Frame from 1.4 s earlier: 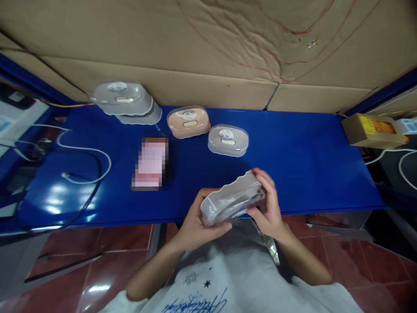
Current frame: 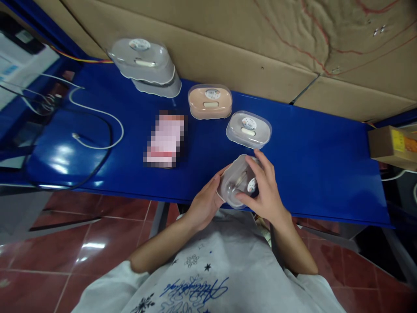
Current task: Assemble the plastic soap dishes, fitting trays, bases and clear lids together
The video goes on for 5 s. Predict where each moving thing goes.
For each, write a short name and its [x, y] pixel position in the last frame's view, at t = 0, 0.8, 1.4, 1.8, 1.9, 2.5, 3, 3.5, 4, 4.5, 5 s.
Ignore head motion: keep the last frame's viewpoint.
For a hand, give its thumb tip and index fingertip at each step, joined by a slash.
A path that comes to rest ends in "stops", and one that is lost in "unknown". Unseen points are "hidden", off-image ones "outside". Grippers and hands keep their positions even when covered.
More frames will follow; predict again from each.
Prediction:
grey soap dish base: [236, 181] [242, 178] [239, 179] [241, 184] [240, 190] [233, 170] [253, 129] stops
clear soap dish lid: [241, 182] [246, 187] [243, 188] [245, 192] [242, 195] [235, 168] [255, 125] stops
peach soap dish base: [210, 103] [210, 103] [210, 103] [210, 103] [210, 103] [210, 103] [210, 103] [205, 107] [216, 185] [211, 192] [214, 195]
clear soap dish lid: [210, 97] [210, 97] [210, 97] [210, 97] [210, 97] [210, 97] [210, 97] [206, 100] [214, 161] [214, 151] [206, 123]
large cream soap tray: hidden hidden hidden hidden hidden hidden hidden hidden [198, 183] [196, 198] [203, 207]
left hand: [220, 173]/[234, 166] [222, 178]/[236, 171] [219, 180]/[234, 174] [242, 218]/[228, 177] [234, 211]/[226, 177] [218, 183]/[214, 158] [220, 188]/[224, 176] [217, 188]/[221, 177] [219, 202]/[194, 168] [213, 208]/[205, 180] [222, 211]/[207, 178]
right hand: [234, 196]/[245, 157] [242, 205]/[246, 184] [249, 198]/[249, 174] [257, 197]/[260, 167] [256, 200]/[261, 166] [242, 186]/[243, 162] [256, 143]/[263, 116] [212, 125]/[204, 93] [216, 176]/[213, 146] [220, 167]/[217, 150] [217, 211]/[207, 174]

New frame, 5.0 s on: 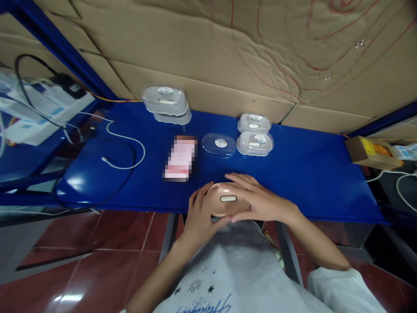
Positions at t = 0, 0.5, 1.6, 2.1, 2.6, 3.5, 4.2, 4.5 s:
grey soap dish base: [255, 144] [255, 144] [255, 144] [255, 144] [264, 169] [255, 188] [266, 193] [267, 190]
clear soap dish lid: [256, 141] [256, 141] [256, 141] [256, 141] [266, 166] [263, 145] stops
peach soap dish base: [227, 200] [230, 203] [220, 188] [221, 160] stops
large cream soap tray: [228, 199] [230, 202] [218, 209] [220, 197] [214, 186] stops
left hand: [233, 217]/[219, 187] [232, 224]/[221, 187] [217, 223]/[203, 187] [211, 211]/[216, 197] [244, 221]/[251, 209] [245, 207]/[253, 203] [259, 212]/[269, 205] [252, 209]/[270, 210]
right hand: [230, 215]/[220, 183] [237, 222]/[227, 195] [239, 190]/[232, 181] [240, 171]/[237, 153] [267, 183]/[269, 167] [257, 211]/[251, 187] [272, 189]/[256, 200] [277, 185]/[260, 186]

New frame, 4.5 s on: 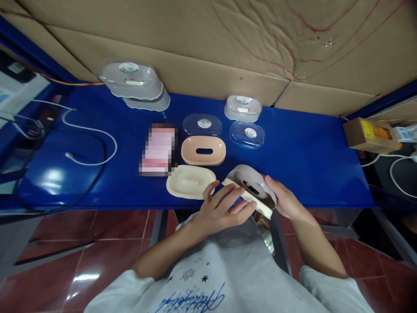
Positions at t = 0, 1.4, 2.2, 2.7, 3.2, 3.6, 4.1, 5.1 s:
grey soap dish base: [253, 183] [246, 152] stops
grey soap dish base: [243, 109] [288, 131] [275, 165] [245, 188] [253, 190] [288, 185] [289, 154] [289, 154]
clear soap dish lid: [244, 104] [291, 127] [285, 156] [280, 140] [279, 130] stops
cream soap tray: [251, 200] [244, 181] [235, 182] stops
cream soap tray: hidden hidden hidden [247, 185] [255, 189] [268, 202] [284, 202] [288, 183]
left hand: [238, 202]/[255, 204] [252, 196]/[255, 183] [261, 203]/[240, 162] [252, 205]/[241, 166] [262, 212]/[243, 165] [277, 232]/[258, 178] [283, 221]/[287, 183] [185, 219]/[185, 212]
right hand: [264, 177]/[247, 178] [288, 139]/[295, 134] [286, 167]/[285, 151] [276, 145]/[282, 132] [263, 222]/[256, 171] [301, 207]/[287, 168] [293, 177]/[297, 153] [207, 208]/[198, 196]

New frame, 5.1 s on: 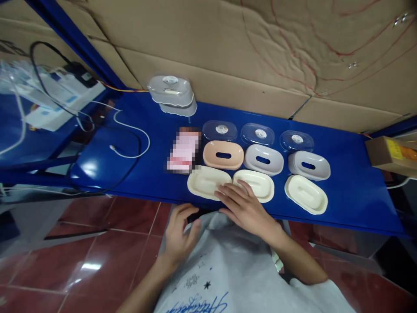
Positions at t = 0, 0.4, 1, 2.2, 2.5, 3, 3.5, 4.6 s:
peach soap dish base: [223, 155] [223, 155] [219, 155] [213, 190] [212, 188] [210, 187] [220, 163] [223, 156]
clear soap dish lid: [220, 131] [220, 131] [220, 131] [224, 142] [213, 182] [212, 185] [221, 160] [224, 154]
large cream soap tray: [208, 183] [193, 216] [202, 195] [213, 189] hidden hidden hidden hidden
cream soap tray: [255, 185] [255, 185] [255, 185] [255, 185] [255, 185] [255, 185] [250, 189] [235, 199]
left hand: [202, 217]/[202, 210] [186, 224]/[204, 216] [192, 201]/[204, 185] [209, 192]/[210, 179] [198, 185]/[210, 176] [203, 192]/[212, 183] [212, 162]/[215, 156] [228, 196]/[231, 186]
right hand: [223, 209]/[215, 196] [210, 241]/[203, 232] [226, 172]/[219, 164] [224, 157]/[220, 139] [218, 191]/[210, 166] [214, 219]/[206, 187] [245, 202]/[242, 184] [243, 215]/[238, 194]

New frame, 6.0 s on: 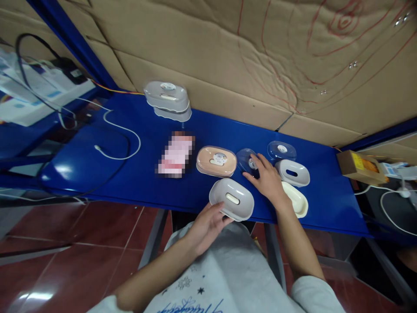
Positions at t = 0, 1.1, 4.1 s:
clear soap dish lid: [248, 161] [228, 194] [228, 196]
cream soap tray: [296, 200] [296, 200] [254, 202]
left hand: [225, 201]/[225, 187] [217, 210]/[219, 193] [227, 220]/[222, 195]
right hand: [245, 171]/[252, 155] [228, 224]/[235, 189] [246, 223]/[252, 198]

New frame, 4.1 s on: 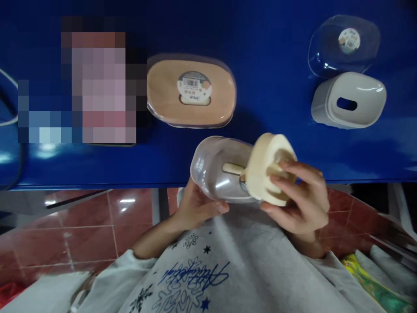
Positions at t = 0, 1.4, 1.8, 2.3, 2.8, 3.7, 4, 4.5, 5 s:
grey soap dish base: [222, 170] [288, 96] [277, 67] [263, 46] stops
clear soap dish lid: [225, 172] [294, 86] [283, 56] [266, 36] stops
grey soap dish base: [349, 101] [349, 101] [349, 101] [349, 101] [340, 111] [252, 167] [251, 165] [247, 172] [257, 163]
clear soap dish lid: [344, 45] [344, 45] [344, 45] [344, 45] [344, 45] [317, 84] [311, 132] [257, 178] [261, 180]
cream soap tray: [270, 170] [315, 148] [345, 150] [316, 144] [258, 172] [255, 173] [255, 169] hidden hidden
left hand: [226, 208]/[217, 161] [304, 85]/[287, 66] [283, 86]/[282, 80] [260, 168]/[267, 147] [239, 156]/[253, 147] [224, 163]/[241, 147] [240, 164]/[248, 141] [253, 217]/[248, 140] [244, 201]/[225, 145]
right hand: [256, 201]/[270, 176] [301, 163]/[324, 137] [282, 126]/[290, 90] [298, 170]/[305, 150] [329, 130]/[335, 109] [309, 107]/[334, 70] [299, 157]/[322, 121] [258, 205]/[271, 189] [265, 195]/[299, 147]

